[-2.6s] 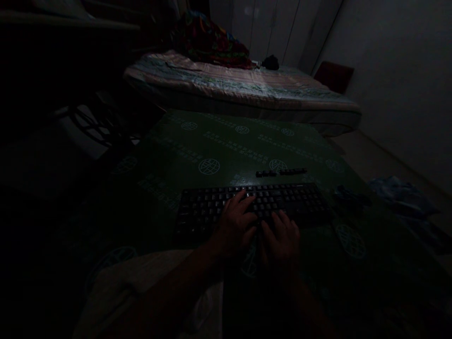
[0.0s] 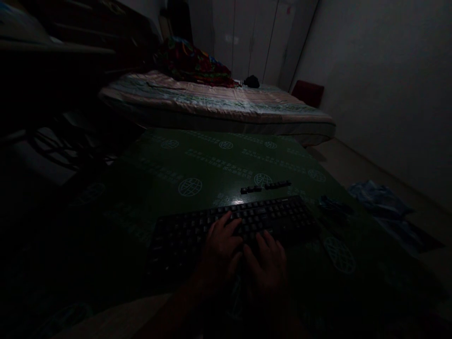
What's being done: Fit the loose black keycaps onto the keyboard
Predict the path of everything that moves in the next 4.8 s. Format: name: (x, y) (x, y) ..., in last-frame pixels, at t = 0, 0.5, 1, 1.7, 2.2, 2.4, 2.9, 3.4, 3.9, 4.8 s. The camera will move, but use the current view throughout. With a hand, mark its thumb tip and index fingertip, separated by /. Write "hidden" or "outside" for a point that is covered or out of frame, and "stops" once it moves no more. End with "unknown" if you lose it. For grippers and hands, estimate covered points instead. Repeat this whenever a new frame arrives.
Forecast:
black keycap: (244, 191) (244, 191) (244, 191) (244, 191) (244, 191) (244, 191) (245, 205) (247, 224) (249, 254) (264, 234)
left hand: (235, 250)/(242, 249) (234, 249)/(239, 250) (233, 250)/(238, 250) (236, 250)/(241, 252) (237, 250)/(241, 251) (237, 248)/(242, 248) (242, 252)/(247, 251) (240, 251)/(247, 248) (246, 265)/(250, 259) (238, 255)/(242, 251)
right hand: (249, 265)/(245, 248) (246, 262)/(241, 249) (249, 262)/(243, 248) (249, 263)/(248, 249) (254, 265)/(248, 252) (262, 246)/(256, 237) (245, 190)/(245, 191) unknown

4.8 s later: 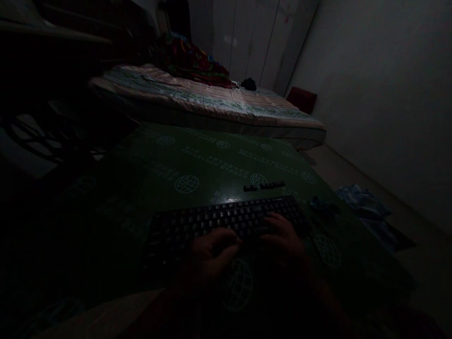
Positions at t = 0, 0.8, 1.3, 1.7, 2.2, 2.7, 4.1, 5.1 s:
black keycap: (261, 229) (250, 219) (248, 221) (249, 221) hidden hidden hidden hidden
left hand: (236, 248)/(239, 245) (240, 252)/(248, 246) (242, 249)/(249, 244) (244, 249)/(249, 244) (240, 249)/(249, 240) (242, 249)/(250, 240) (233, 243)/(237, 235) (229, 242)/(234, 238)
right hand: (264, 246)/(260, 242) (250, 241)/(249, 238) (250, 242)/(249, 239) (249, 245)/(246, 239) (268, 247)/(264, 235) (271, 276)/(264, 266) (267, 252)/(256, 247) (247, 186)/(246, 188)

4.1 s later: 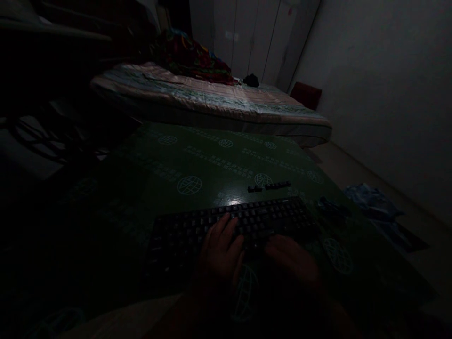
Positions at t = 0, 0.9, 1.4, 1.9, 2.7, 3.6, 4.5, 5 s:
black keycap: (251, 190) (248, 192) (254, 255) (260, 239) (265, 224) (267, 234) hidden hidden
left hand: (237, 249)/(242, 241) (234, 248)/(238, 243) (258, 275)/(263, 275) (263, 297)/(269, 293) (259, 304)/(268, 292) (261, 301)/(266, 297) (259, 296)/(264, 287) (260, 295)/(264, 286)
right hand: (274, 260)/(262, 255) (251, 187)/(250, 189) (268, 274)/(258, 253) (269, 306)/(261, 285) (268, 244)/(265, 241) (269, 256)/(262, 245) (269, 302)/(260, 284) (267, 302)/(259, 286)

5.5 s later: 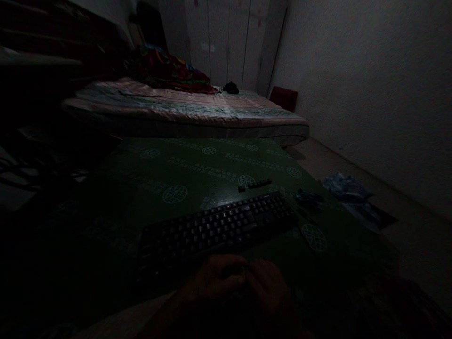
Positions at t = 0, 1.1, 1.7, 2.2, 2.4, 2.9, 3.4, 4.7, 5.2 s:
black keycap: (242, 189) (242, 189) (239, 189) (242, 187) (249, 200) (254, 216) (253, 217) (256, 221) (256, 221)
left hand: (243, 281)/(248, 275) (243, 284)/(246, 287) (243, 288)/(251, 282) (241, 289)/(249, 280) (240, 286)/(246, 284) stops
right hand: (253, 286)/(245, 275) (257, 252)/(251, 260) (243, 188)/(242, 189) (245, 190)/(244, 190) (251, 208)/(250, 208) (256, 234)/(256, 231) (256, 235)/(256, 230) (259, 231)/(255, 231) (259, 228)/(256, 230)

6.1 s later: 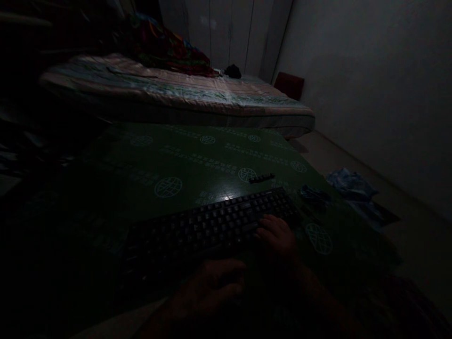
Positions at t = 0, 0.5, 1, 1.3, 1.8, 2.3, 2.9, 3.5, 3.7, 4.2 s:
left hand: (239, 290)/(244, 289) (238, 290)/(243, 290) (239, 289)/(243, 287) (238, 289)/(242, 292) (244, 257)/(255, 250) (246, 241)/(250, 235) (248, 239)/(252, 232) (248, 239)/(252, 234) stops

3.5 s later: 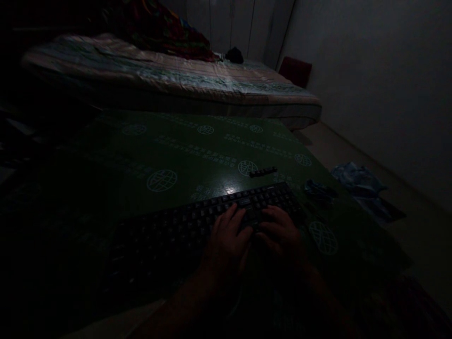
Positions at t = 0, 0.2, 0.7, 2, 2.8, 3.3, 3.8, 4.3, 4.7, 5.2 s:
right hand: (260, 233)/(258, 229) (261, 233)/(258, 229) (261, 233)/(257, 230) (261, 232)/(257, 229) (262, 234)/(255, 229) (266, 232)/(261, 228) (265, 235)/(261, 230) (264, 235)/(256, 229) (264, 234)/(255, 232) (257, 248)/(253, 237)

